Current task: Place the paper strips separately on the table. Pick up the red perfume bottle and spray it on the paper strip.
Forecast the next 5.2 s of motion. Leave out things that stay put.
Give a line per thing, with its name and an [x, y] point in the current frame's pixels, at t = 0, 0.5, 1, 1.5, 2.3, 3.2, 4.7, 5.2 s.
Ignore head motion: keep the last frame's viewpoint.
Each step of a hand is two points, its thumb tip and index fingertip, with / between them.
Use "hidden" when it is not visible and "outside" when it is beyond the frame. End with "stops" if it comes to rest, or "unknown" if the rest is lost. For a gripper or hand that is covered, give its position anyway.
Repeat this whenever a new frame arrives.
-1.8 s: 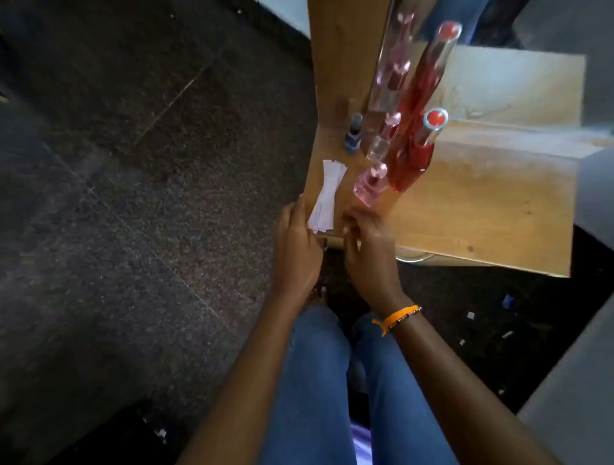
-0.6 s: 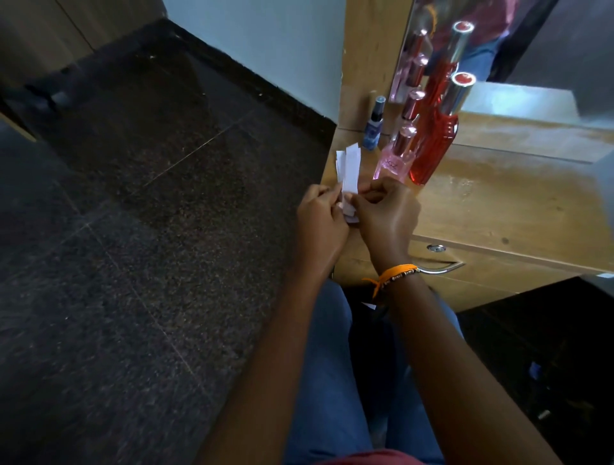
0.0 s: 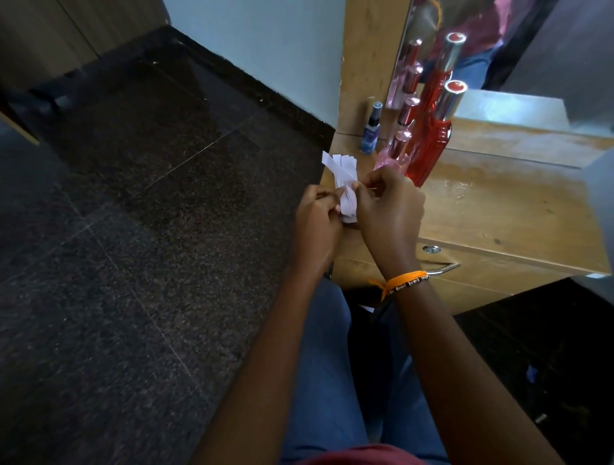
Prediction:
white paper strip: [340, 178] [451, 181] [449, 215] [477, 214] [473, 201] [500, 210] stops
red perfume bottle: [429, 150] [429, 150] [429, 150] [429, 150] [429, 150] [475, 150] [474, 284] [474, 270]
silver cap with red top: [450, 99] [450, 99] [450, 99] [450, 99] [450, 99] [522, 101] [522, 231] [536, 225]
left hand: [341, 196]/[342, 186] [366, 204]/[374, 189] [420, 220]/[429, 210] [419, 225]/[447, 197] [410, 220]/[433, 188] [419, 203]/[438, 187] [497, 254]/[503, 253] [495, 255]/[495, 243]
right hand: [361, 181]/[361, 182] [449, 202]/[451, 212] [459, 219]/[456, 217] [457, 225]/[455, 213] [449, 211]/[453, 195] [460, 168]/[470, 152] [549, 142]/[533, 135] [551, 135]/[547, 149]

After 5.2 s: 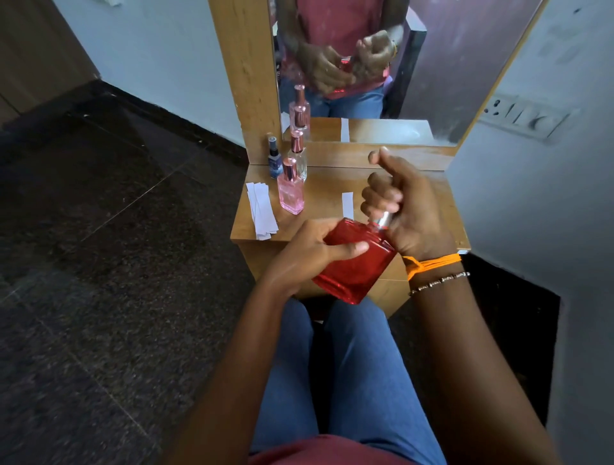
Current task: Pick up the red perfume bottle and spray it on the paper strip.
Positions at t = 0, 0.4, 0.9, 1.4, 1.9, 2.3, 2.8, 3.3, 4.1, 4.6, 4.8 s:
white paper strip: [348, 208] [348, 208] [348, 208] [348, 208] [356, 213] [350, 217] [349, 227] [345, 239] [356, 221] [351, 213] [351, 213]
red perfume bottle: [353, 261] [349, 259] [359, 244] [384, 251] [382, 250] [387, 250] [391, 253] [378, 241] [390, 245] stops
silver cap with red top: [385, 218] [400, 200] [400, 202] [399, 204] [399, 204] [399, 204] [399, 204] [399, 204] hidden hidden hidden
left hand: [366, 246]/[368, 236] [356, 254]/[355, 231] [361, 232]/[351, 210] [345, 200]/[339, 182] [347, 197]/[349, 196] [348, 194]/[347, 192] [345, 213]/[343, 199] [348, 216]/[343, 205] [351, 210]/[346, 198] [345, 201]/[339, 186] [350, 218]/[346, 199]
right hand: [380, 151]/[377, 161] [400, 207]/[394, 184] [364, 226]/[371, 186] [376, 250]/[386, 193] [372, 247]/[381, 193] [369, 236]/[388, 190] [373, 233]/[393, 186] [359, 239]/[360, 191] [365, 235]/[381, 188] stops

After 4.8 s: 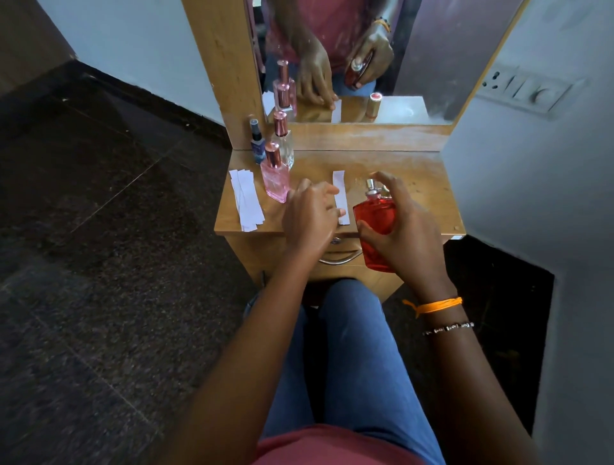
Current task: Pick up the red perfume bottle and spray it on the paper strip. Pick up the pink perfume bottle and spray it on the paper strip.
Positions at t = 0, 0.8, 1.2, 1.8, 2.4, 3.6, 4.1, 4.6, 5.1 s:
red perfume bottle: [379, 234] [361, 206] [348, 210] [353, 216] [353, 213] [341, 155] stops
silver cap with red top: hidden hidden [398, 172] [375, 159] [375, 163] [350, 112] stops
pink perfume bottle: [275, 180] [275, 180] [275, 180] [275, 180] [275, 180] [275, 180] [275, 180] [284, 180] [294, 177]
metallic pink cap: [272, 154] [272, 154] [272, 154] [272, 154] [272, 154] [272, 154] [272, 154] [284, 157] [296, 153]
left hand: [339, 205]/[335, 186] [358, 201]/[355, 176] [347, 208]/[342, 181] [349, 210]/[345, 182] [350, 208]/[340, 180] [295, 202]/[304, 195] [282, 205]/[291, 195] [268, 203]/[276, 197] [240, 215]/[237, 195]
right hand: [355, 224]/[371, 173] [408, 166]/[394, 145] [400, 177]/[389, 164] [376, 163]/[368, 133] [368, 162]/[371, 142] [332, 144]/[354, 138] [325, 167]/[326, 149] [291, 188]/[286, 166] [284, 214]/[280, 204]

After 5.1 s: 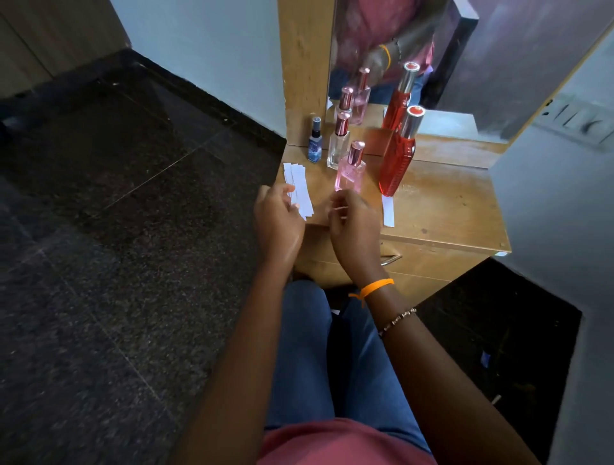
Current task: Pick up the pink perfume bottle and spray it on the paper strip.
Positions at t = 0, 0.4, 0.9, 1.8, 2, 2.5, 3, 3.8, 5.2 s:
white paper strip: hidden hidden [309, 172] [312, 178] [323, 183] [423, 210] [425, 204] hidden [427, 211]
pink perfume bottle: [349, 176] [349, 176] [349, 176] [349, 176] [349, 176] [349, 176] [350, 177] [382, 196] [479, 215]
metallic pink cap: [356, 152] [356, 152] [356, 152] [356, 152] [356, 152] [356, 152] [354, 154] [403, 165] [372, 200]
left hand: [293, 206]/[292, 187] [293, 202]/[292, 190] [297, 213]/[295, 188] [292, 213]/[304, 192] [294, 204]/[307, 190] [364, 212]/[375, 203] [363, 189]/[334, 162] [385, 204]/[384, 175] [419, 211]/[425, 192]
right hand: [336, 210]/[332, 200] [302, 195]/[311, 192] [309, 194]/[315, 197] [317, 206]/[321, 203] [321, 207]/[329, 203] [411, 226]/[421, 222] [415, 216]/[417, 208] [394, 174]/[396, 168] [495, 196]/[466, 191]

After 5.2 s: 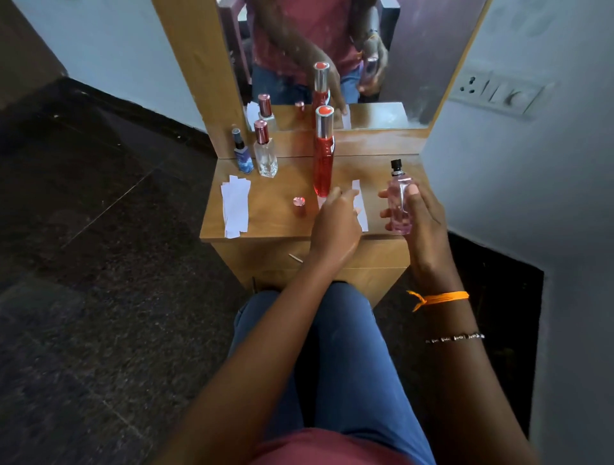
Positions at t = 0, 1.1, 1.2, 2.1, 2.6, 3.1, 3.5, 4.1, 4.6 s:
white paper strip: [360, 205] [360, 205] [353, 214] [335, 210] [334, 213] [340, 228] [339, 230] [354, 203] [355, 200]
pink perfume bottle: [401, 203] [394, 221] [390, 222] [376, 225] [381, 230] [372, 219] [382, 217] [389, 217] [386, 217]
left hand: [352, 206]/[356, 187] [355, 202]/[359, 204] [351, 203]/[357, 203] [339, 197]/[340, 186] [338, 198]/[340, 187] [348, 209]/[349, 195] [342, 213]/[344, 206] [347, 204]/[351, 198] [350, 205]/[355, 190]
right hand: [411, 184]/[388, 181] [402, 192]/[387, 168] [396, 195]/[384, 167] [376, 198]/[366, 174] [385, 200]/[372, 177] [344, 225]/[359, 184] [366, 222]/[374, 184] [373, 221]/[383, 187] [368, 220]/[380, 187]

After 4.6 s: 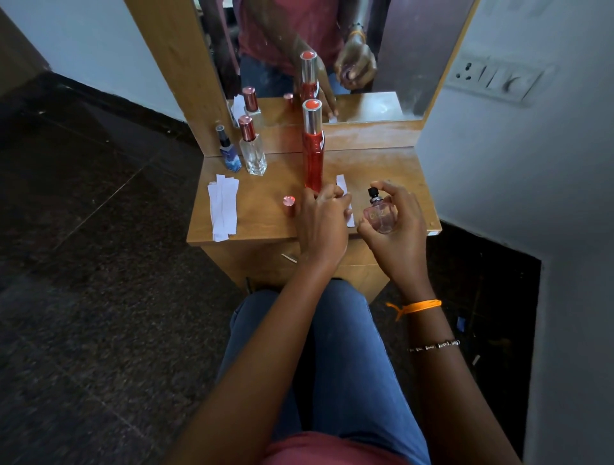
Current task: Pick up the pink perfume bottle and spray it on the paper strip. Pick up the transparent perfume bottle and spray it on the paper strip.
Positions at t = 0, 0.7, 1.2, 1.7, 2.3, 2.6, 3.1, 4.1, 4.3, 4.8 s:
white paper strip: hidden hidden hidden hidden hidden hidden hidden [223, 205] [223, 204] [263, 212]
pink perfume bottle: [380, 216] [362, 219] [338, 230] [348, 230] [345, 226] [346, 206] [344, 163] stops
metallic pink cap: [289, 205] [288, 204] [319, 204] [353, 189] [355, 186] [361, 172] [349, 133] stops
left hand: [342, 203]/[348, 187] [296, 207]/[285, 195] [328, 205]/[333, 191] [350, 249]/[358, 223] [348, 235]/[350, 214] [335, 218]/[328, 192] [307, 213]/[314, 201] [215, 225]/[214, 205] [216, 222]/[215, 204] [222, 215]/[222, 196]
right hand: [361, 219]/[373, 184] [341, 224]/[352, 185] [321, 244]/[319, 186] [352, 192]/[354, 171] [349, 195]/[365, 159] [345, 201]/[352, 186] [348, 163]/[343, 144] [236, 206]/[235, 201] [228, 209]/[236, 200] [269, 214]/[276, 198]

